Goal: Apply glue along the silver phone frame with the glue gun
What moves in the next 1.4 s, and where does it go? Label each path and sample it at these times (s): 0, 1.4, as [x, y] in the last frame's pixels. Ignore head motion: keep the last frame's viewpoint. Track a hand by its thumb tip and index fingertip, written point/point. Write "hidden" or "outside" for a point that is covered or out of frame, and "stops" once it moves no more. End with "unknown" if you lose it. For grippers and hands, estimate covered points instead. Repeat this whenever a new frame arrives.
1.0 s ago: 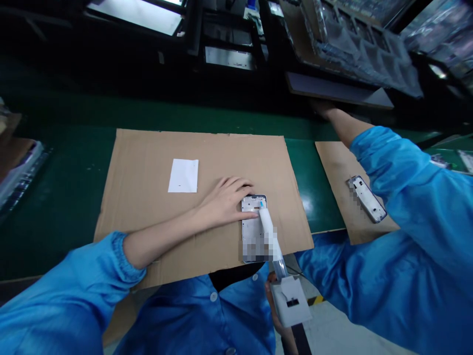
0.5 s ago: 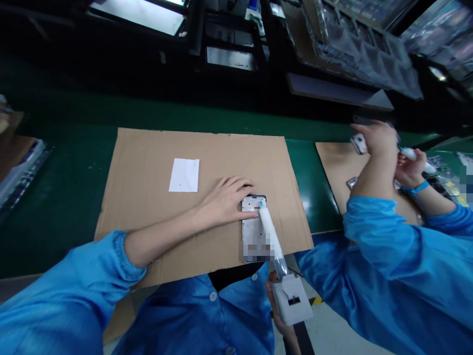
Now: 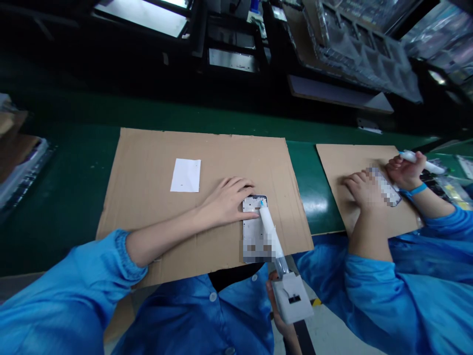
right hand: [412, 154]/[397, 163] [356, 166]/[353, 167]

